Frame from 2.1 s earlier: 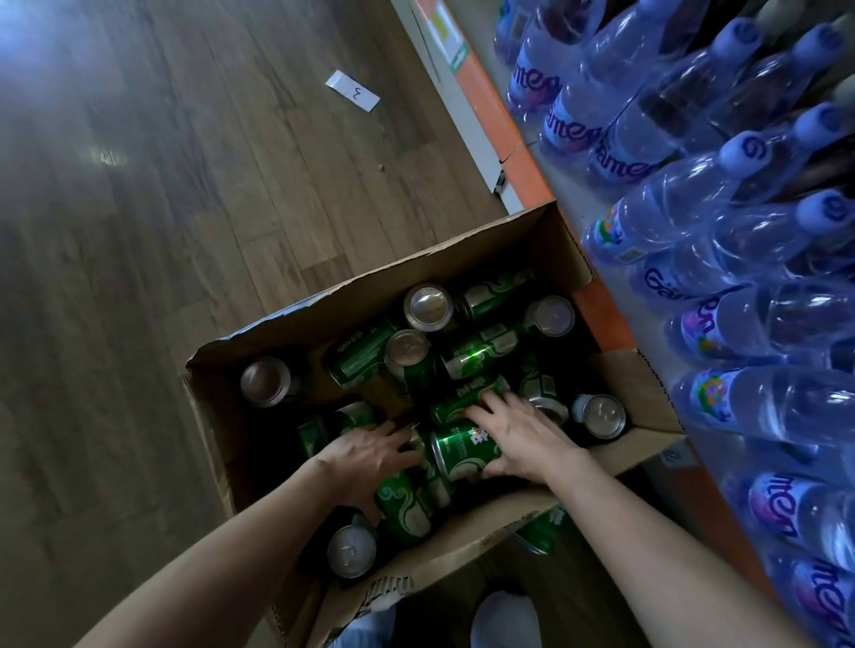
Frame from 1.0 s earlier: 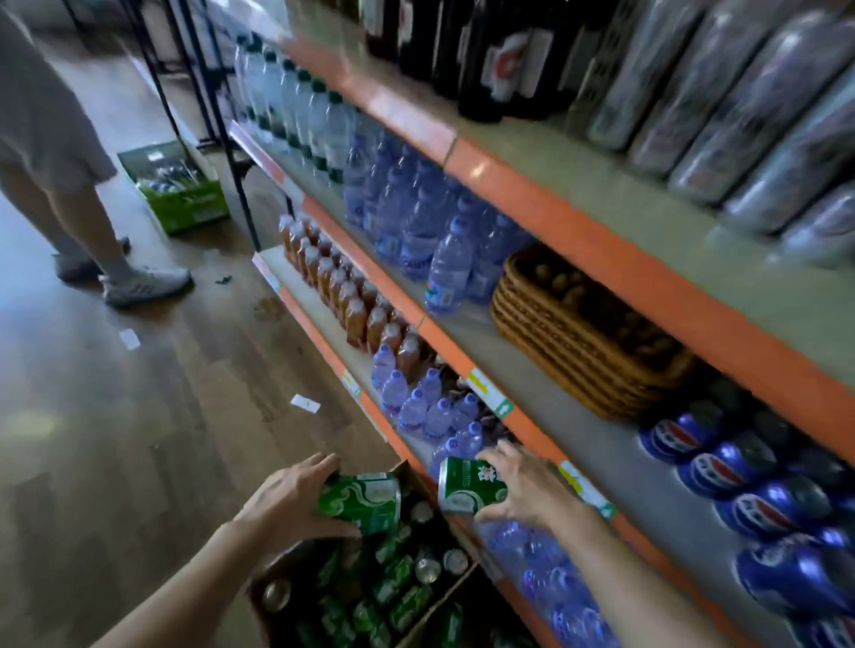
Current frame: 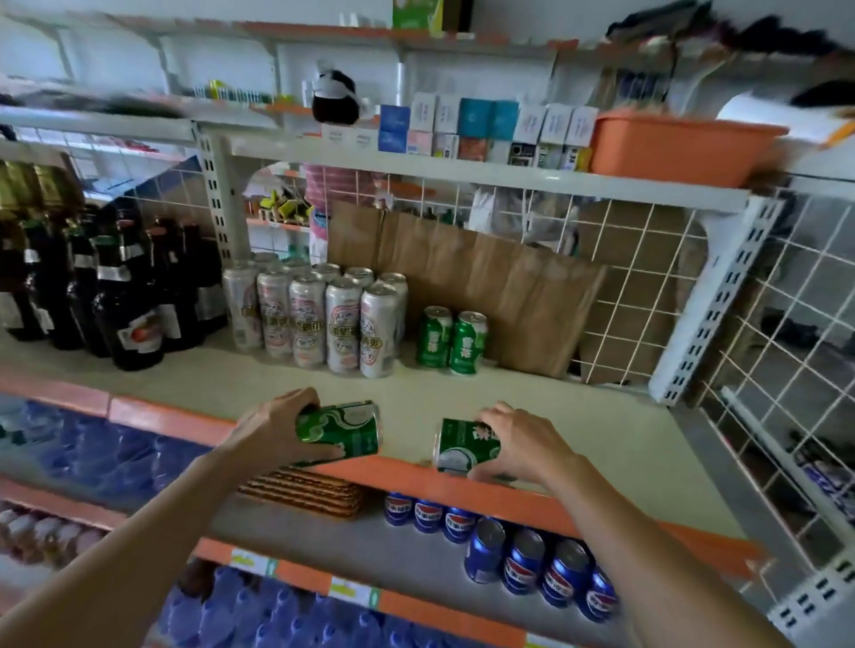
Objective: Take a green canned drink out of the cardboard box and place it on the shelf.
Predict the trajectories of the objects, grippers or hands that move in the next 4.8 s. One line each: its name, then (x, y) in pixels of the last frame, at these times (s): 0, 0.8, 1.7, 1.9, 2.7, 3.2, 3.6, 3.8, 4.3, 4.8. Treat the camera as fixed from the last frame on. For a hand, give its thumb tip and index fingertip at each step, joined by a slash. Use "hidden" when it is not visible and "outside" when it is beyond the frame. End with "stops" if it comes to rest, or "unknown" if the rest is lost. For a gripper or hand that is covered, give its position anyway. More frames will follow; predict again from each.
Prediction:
green drink can: (339, 432) (516, 401) (507, 402) (516, 392) (514, 391) (518, 393) (515, 392) (514, 385) (510, 380) (510, 376)
green drink can: (469, 446) (623, 464) (611, 367) stops
left hand: (345, 451)/(320, 414) (521, 414)/(503, 385) (509, 418)/(501, 381) (508, 395)/(500, 359) (515, 369)/(514, 343) (523, 358)/(525, 340) (531, 366)/(520, 360) (521, 361)/(516, 348) (511, 376)/(508, 349) (519, 372)/(514, 328)
right hand: (461, 475)/(473, 417) (626, 486)/(622, 438) (513, 421)/(526, 383) (530, 403)/(536, 382) (523, 420)/(524, 391) (507, 420)/(518, 402) (511, 410)/(514, 400) (517, 420)/(532, 392) (544, 449)/(558, 419) (547, 448)/(557, 423)

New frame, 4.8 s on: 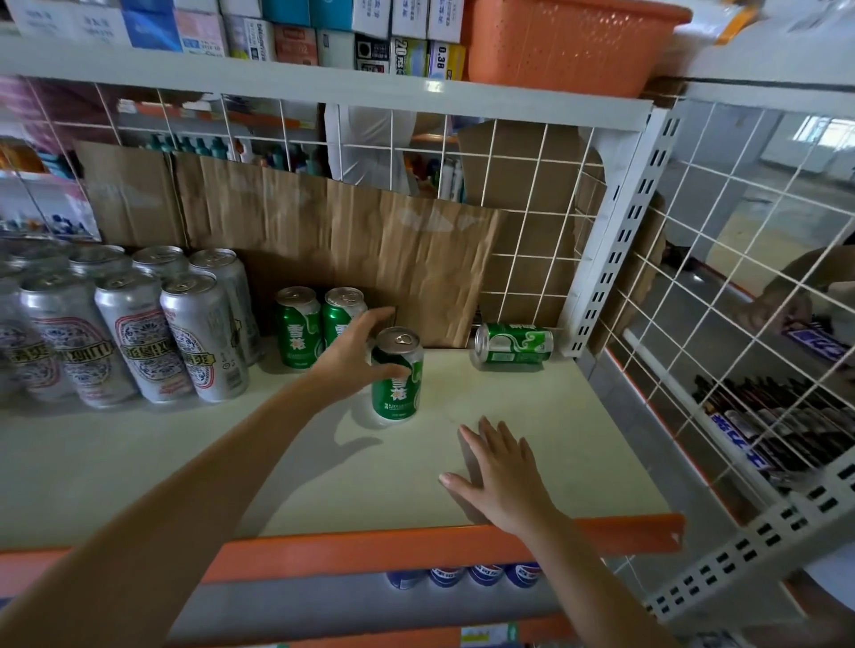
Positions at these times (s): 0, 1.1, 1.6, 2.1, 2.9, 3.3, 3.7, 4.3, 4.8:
green drink can: (397, 374) (390, 342) (390, 338) (400, 338) (389, 330) stops
green drink can: (512, 345) (512, 345) (512, 345) (512, 345) (512, 345) (510, 339) (507, 340) (491, 367) (447, 418)
left hand: (406, 370)/(394, 310) (395, 328)/(412, 292) (392, 323)/(410, 288) (395, 347)/(412, 304) (404, 448)/(389, 400) (404, 445)/(389, 397) (408, 441)/(391, 396) (415, 446)/(395, 393) (446, 432)/(430, 374)
right hand: (450, 476)/(461, 416) (450, 470)/(459, 418) (450, 469)/(458, 418) (453, 468)/(459, 418) (477, 427)/(502, 392) (506, 362)/(520, 316) (502, 360)/(507, 315) (485, 393)/(493, 337) (442, 444)/(442, 376)

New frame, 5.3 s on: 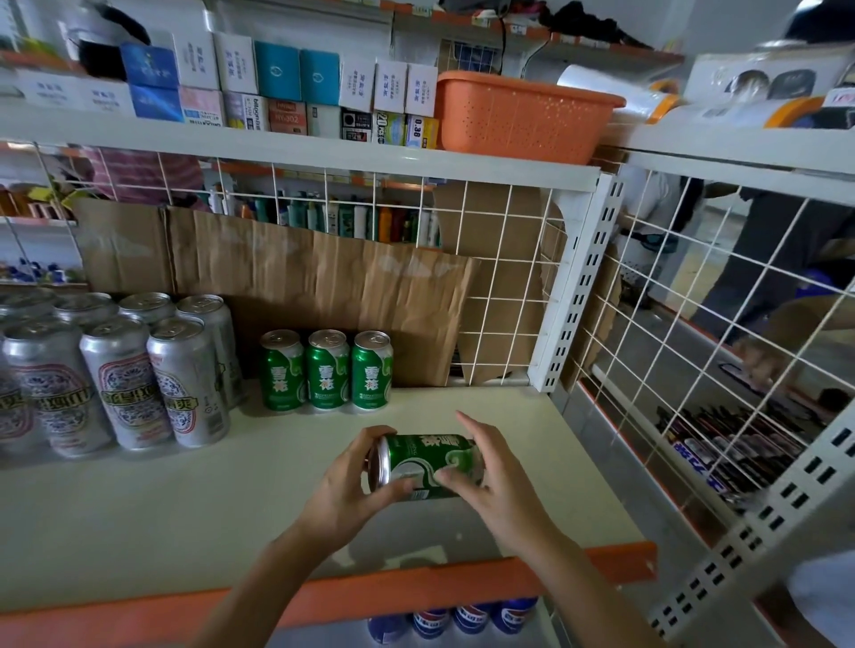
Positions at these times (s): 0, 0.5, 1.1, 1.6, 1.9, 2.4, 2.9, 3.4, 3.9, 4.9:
green drink can: (427, 465) (438, 472) (448, 469) (452, 457) (455, 462) (456, 462) (442, 445) (427, 392) (413, 373) (414, 369)
left hand: (420, 479)/(399, 437) (431, 499)/(407, 447) (441, 507)/(437, 467) (461, 504)/(441, 455) (465, 519)/(437, 457) (390, 501)/(364, 456) (378, 519)/(355, 460) (376, 511)/(355, 460) (364, 508)/(356, 455) (369, 499)/(356, 450)
right hand: (437, 471)/(451, 408) (452, 446)/(458, 433) (458, 447)/(445, 391) (452, 466)/(462, 418) (461, 465)/(461, 428) (463, 476)/(466, 424) (439, 467)/(453, 416) (431, 402)/(443, 366) (413, 389)/(430, 352) (415, 422)/(438, 382)

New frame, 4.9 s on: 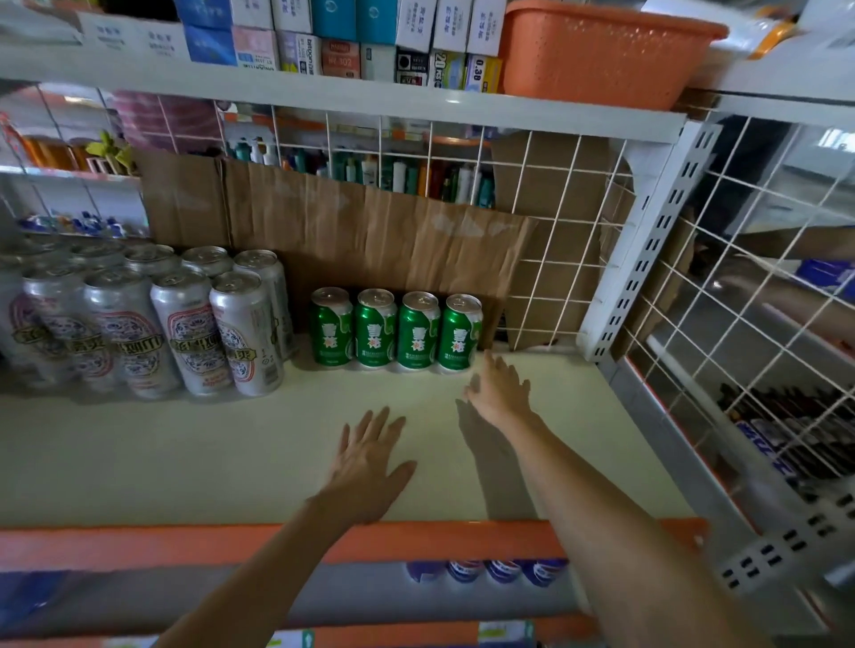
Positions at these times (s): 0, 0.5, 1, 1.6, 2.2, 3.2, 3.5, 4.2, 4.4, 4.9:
left hand: (419, 458)/(404, 410) (401, 490)/(388, 435) outside/(324, 569) outside outside outside outside outside outside outside
right hand: (461, 386)/(485, 347) (441, 464)/(462, 419) (429, 642)/(423, 563) outside outside outside outside outside outside outside

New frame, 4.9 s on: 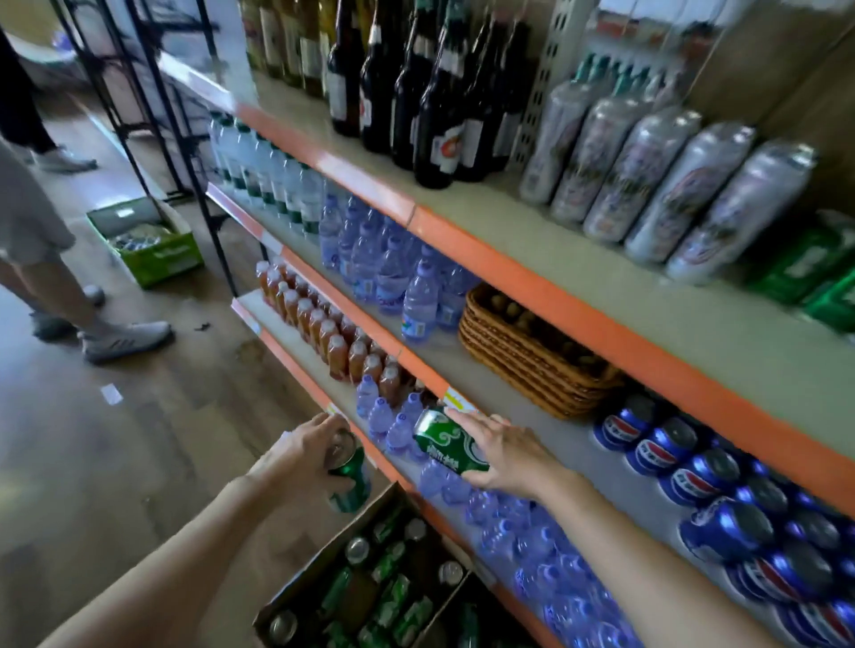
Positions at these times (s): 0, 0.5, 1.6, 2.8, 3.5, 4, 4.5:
green drink can: (346, 472) (503, 327) outside outside stops
green drink can: (450, 442) (771, 362) outside outside outside outside outside
left hand: (351, 486)/(350, 426) (510, 338)/(522, 265) outside outside outside outside outside
right hand: (460, 468)/(442, 399) (698, 400)/(696, 285) outside outside outside outside outside

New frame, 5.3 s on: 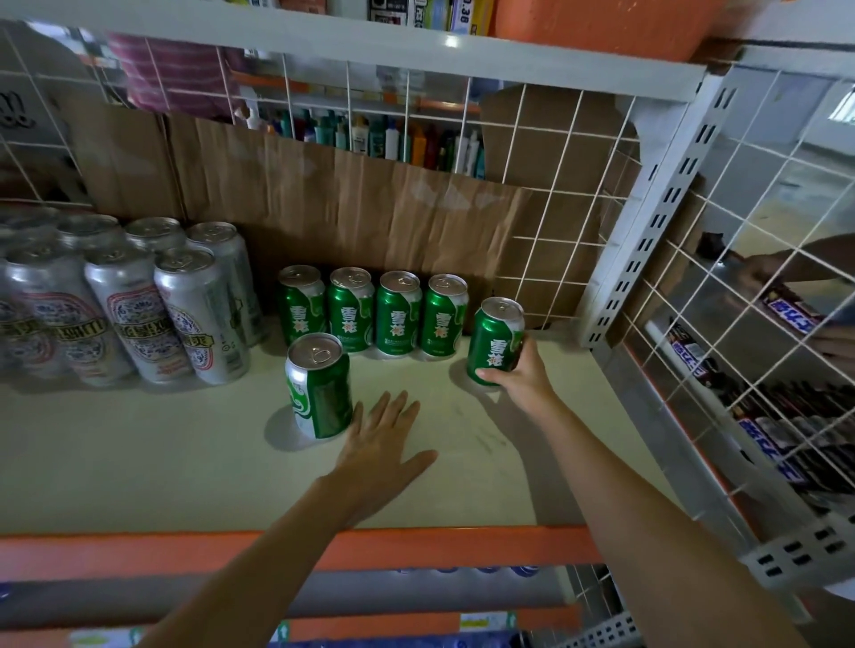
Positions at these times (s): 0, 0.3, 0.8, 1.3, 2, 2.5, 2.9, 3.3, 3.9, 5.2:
green drink can: (319, 386) (319, 386) (319, 386) (319, 386) (319, 386) (319, 392) (357, 399) (416, 424) (441, 418) (519, 409)
green drink can: (494, 342) (486, 329) stops
left hand: (444, 455)/(418, 392) (436, 449)/(417, 392) (432, 445)/(416, 392) (431, 446)/(416, 393) (389, 389)/(389, 330) (329, 396)/(340, 329) (344, 390)/(354, 325) (407, 418)/(426, 341) (450, 390)/(431, 334) (418, 435)/(394, 383)
right hand: (476, 375)/(506, 338) (468, 364)/(497, 325) (468, 353)/(497, 317) (472, 349)/(499, 315) (466, 428)/(489, 383) (460, 460)/(478, 411) (446, 457)/(455, 412) (402, 470)/(421, 394) (411, 461)/(452, 400) (493, 441)/(521, 383)

